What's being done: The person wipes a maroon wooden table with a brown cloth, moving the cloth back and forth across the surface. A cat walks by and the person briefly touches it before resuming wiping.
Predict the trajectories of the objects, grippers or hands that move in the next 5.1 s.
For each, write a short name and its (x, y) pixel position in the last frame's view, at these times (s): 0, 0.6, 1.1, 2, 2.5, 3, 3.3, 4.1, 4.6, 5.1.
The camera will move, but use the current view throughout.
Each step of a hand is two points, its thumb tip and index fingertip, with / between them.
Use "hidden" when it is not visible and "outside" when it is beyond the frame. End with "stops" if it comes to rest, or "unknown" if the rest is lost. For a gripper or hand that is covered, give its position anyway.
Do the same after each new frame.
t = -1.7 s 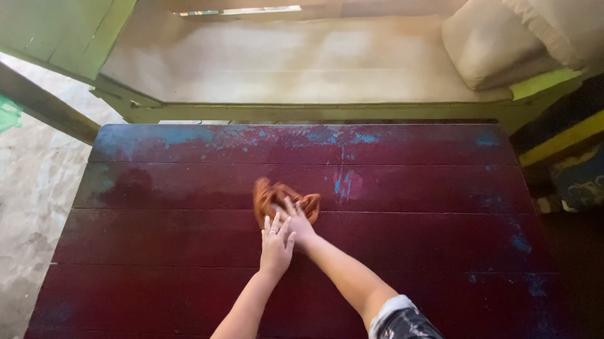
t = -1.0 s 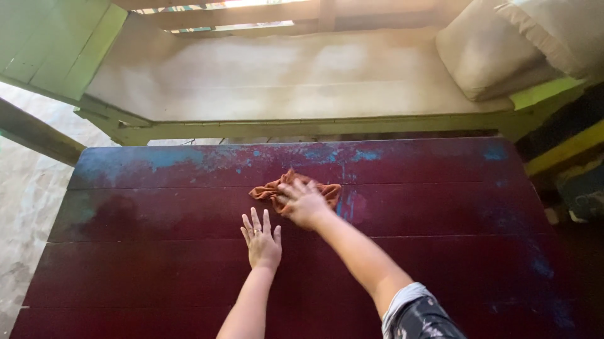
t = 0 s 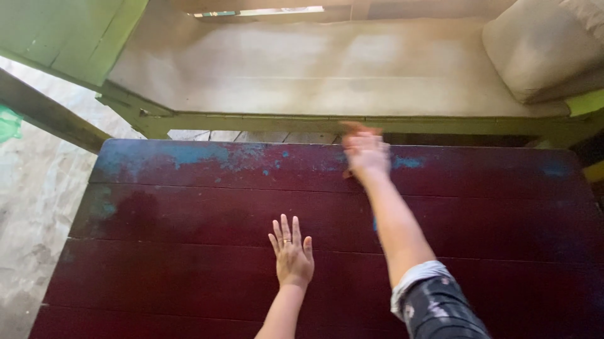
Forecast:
orange-brown cloth: (359, 139) (282, 192) (297, 177) (318, 221) (362, 184) (372, 205) (306, 231) (172, 225) (221, 203) (198, 179)
left hand: (308, 237)/(294, 217) (300, 242)/(283, 222) (305, 241)/(287, 220) (305, 238)/(288, 218) (306, 236)/(291, 216) (304, 257)/(300, 238) (299, 272)/(297, 255) (172, 274)/(170, 259) (212, 227)/(215, 214) (221, 192)/(210, 171)
right hand: (346, 150)/(348, 138) (291, 218)/(281, 206) (293, 215)/(286, 198) (326, 258)/(318, 241) (339, 217)/(344, 196) (366, 235)/(373, 221) (298, 265)/(302, 249) (170, 265)/(160, 246) (222, 243)/(222, 234) (250, 220)/(257, 199)

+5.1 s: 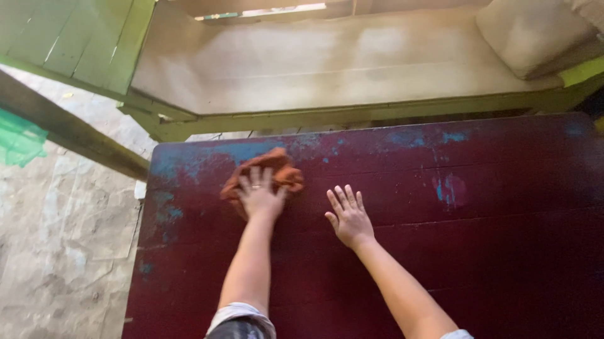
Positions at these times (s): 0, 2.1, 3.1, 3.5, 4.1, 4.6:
orange-brown cloth: (262, 179) (214, 160) (245, 153) (161, 162) (201, 155) (196, 157)
left hand: (288, 190)/(273, 170) (235, 160)/(227, 146) (272, 155)/(265, 141) (171, 151)/(151, 153) (220, 158)/(217, 145) (217, 158)/(216, 157)
right hand: (324, 214)/(327, 192) (333, 208)/(337, 189) (295, 183)/(295, 166) stops

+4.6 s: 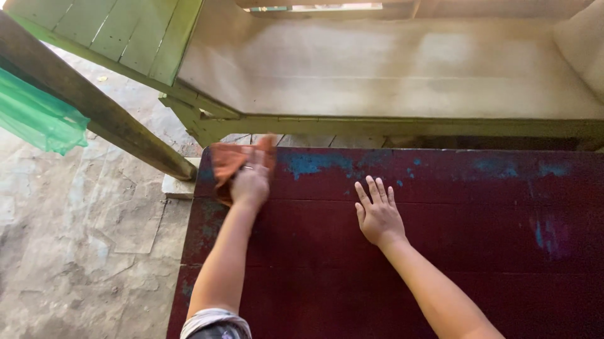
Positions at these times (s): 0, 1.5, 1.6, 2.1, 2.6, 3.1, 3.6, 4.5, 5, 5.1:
orange-brown cloth: (242, 166) (218, 181) (220, 183) (216, 208) (218, 196) (288, 164) (240, 230) (272, 176) (298, 178) (280, 186)
left hand: (265, 169)/(262, 167) (220, 167)/(205, 159) (241, 173)/(230, 171) (224, 208)/(214, 190) (232, 179)/(216, 163) (294, 170)/(301, 151) (267, 230)/(259, 207) (282, 171)/(283, 152) (319, 188)/(323, 170) (289, 183)/(290, 165)

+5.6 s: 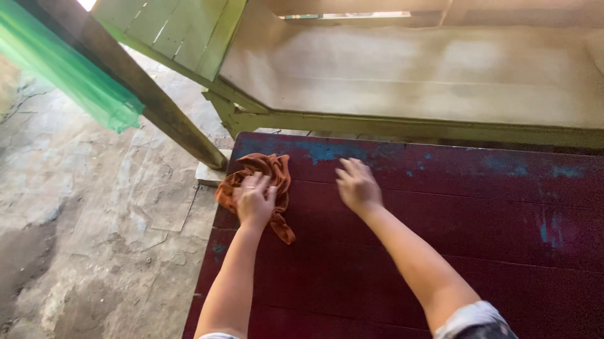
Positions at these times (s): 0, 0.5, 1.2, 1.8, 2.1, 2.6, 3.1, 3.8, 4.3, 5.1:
orange-brown cloth: (258, 186) (250, 191) (229, 191) (235, 174) (266, 142) (267, 150) (241, 183) (254, 188) (344, 160) (297, 213)
left hand: (276, 190)/(268, 177) (223, 216)/(207, 197) (226, 213)/(212, 195) (233, 208)/(219, 192) (233, 208)/(220, 191) (236, 209)/(222, 193) (237, 208)/(224, 193) (236, 209)/(223, 194) (238, 210)/(225, 194) (239, 216)/(230, 196)
right hand: (340, 182)/(337, 172) (233, 227)/(228, 202) (218, 210)/(215, 203) (224, 196)/(216, 181) (249, 153)/(254, 137) (260, 161)/(261, 149) (235, 208)/(228, 195) (259, 214)/(259, 196) (324, 175)/(330, 158) (297, 242)/(287, 225)

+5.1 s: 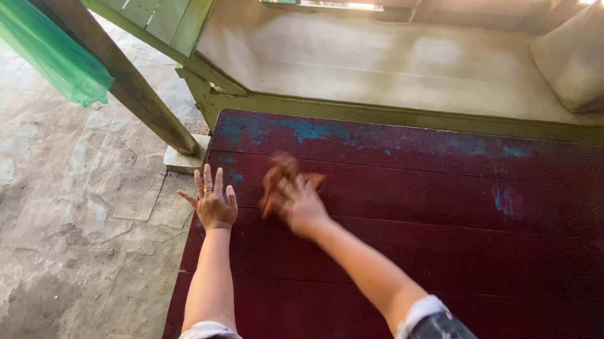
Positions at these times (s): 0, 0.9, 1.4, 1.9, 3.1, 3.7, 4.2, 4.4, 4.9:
orange-brown cloth: (287, 185) (261, 268) (226, 227) (238, 235) (278, 288) (274, 300) (211, 327) (201, 322) (191, 300)
left hand: (231, 187)/(221, 167) (239, 250)/(232, 231) (239, 252)/(240, 235) (276, 235)/(268, 213) (312, 300)/(287, 273) (283, 303)/(254, 286) (250, 331)/(223, 300) outside/(230, 314) (226, 310)/(212, 278)
right hand: (288, 212)/(277, 196) (264, 283)/(245, 276) (241, 242)/(235, 231) (283, 255)/(281, 239) (353, 295)/(351, 289) (390, 319)/(387, 312) (336, 337)/(335, 327) outside/(320, 333) outside

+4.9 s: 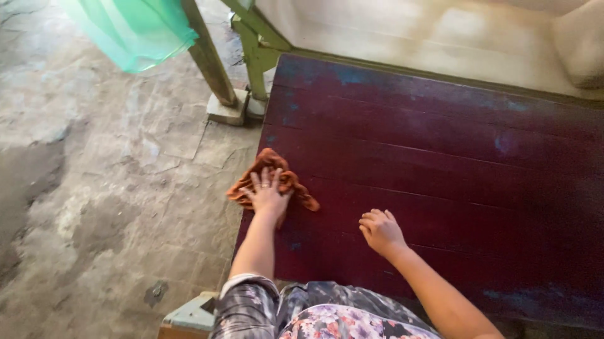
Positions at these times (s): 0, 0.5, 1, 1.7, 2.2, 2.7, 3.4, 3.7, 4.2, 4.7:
orange-brown cloth: (267, 185) (295, 204) (274, 205) (290, 216) (278, 219) (270, 236) (278, 223) (301, 225) (317, 228) (364, 199)
left hand: (293, 194)/(282, 172) (315, 229)/(316, 208) (303, 226)/(296, 204) (317, 236)/(313, 215) (296, 226)/(285, 207) (286, 247)/(272, 223) (295, 237)/(283, 212) (326, 246)/(316, 219) (272, 231)/(274, 218) (289, 236)/(292, 222)
right hand: (360, 227)/(360, 223) (350, 228)/(351, 224) (345, 230)/(345, 226) (345, 222)/(345, 218) (344, 227)/(344, 223) (325, 224)/(325, 220) (340, 219)/(339, 216) (340, 215)/(339, 210) (321, 250)/(318, 227) (320, 233)/(324, 200)

